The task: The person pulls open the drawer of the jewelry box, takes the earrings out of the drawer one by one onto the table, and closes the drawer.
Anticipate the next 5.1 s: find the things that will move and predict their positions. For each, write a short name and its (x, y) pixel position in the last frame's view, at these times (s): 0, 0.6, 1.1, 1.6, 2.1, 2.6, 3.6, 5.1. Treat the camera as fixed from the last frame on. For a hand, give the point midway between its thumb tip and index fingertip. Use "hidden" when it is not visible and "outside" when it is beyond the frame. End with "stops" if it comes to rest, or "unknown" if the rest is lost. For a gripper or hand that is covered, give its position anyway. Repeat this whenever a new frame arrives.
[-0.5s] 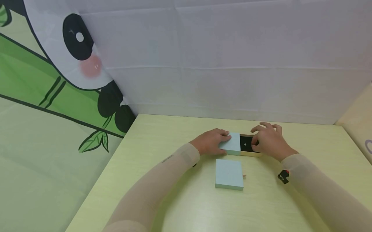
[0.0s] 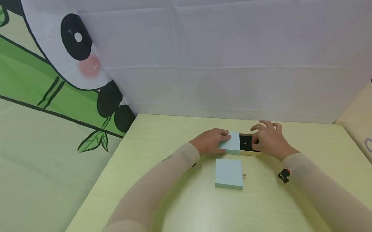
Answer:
small earring: (252, 144) (253, 142) (253, 145) (252, 149) (253, 150) (255, 148) (264, 155) (267, 156)
right hand: (247, 147) (248, 144) (247, 147) (247, 151) (248, 152) (250, 150) (259, 157) (261, 159)

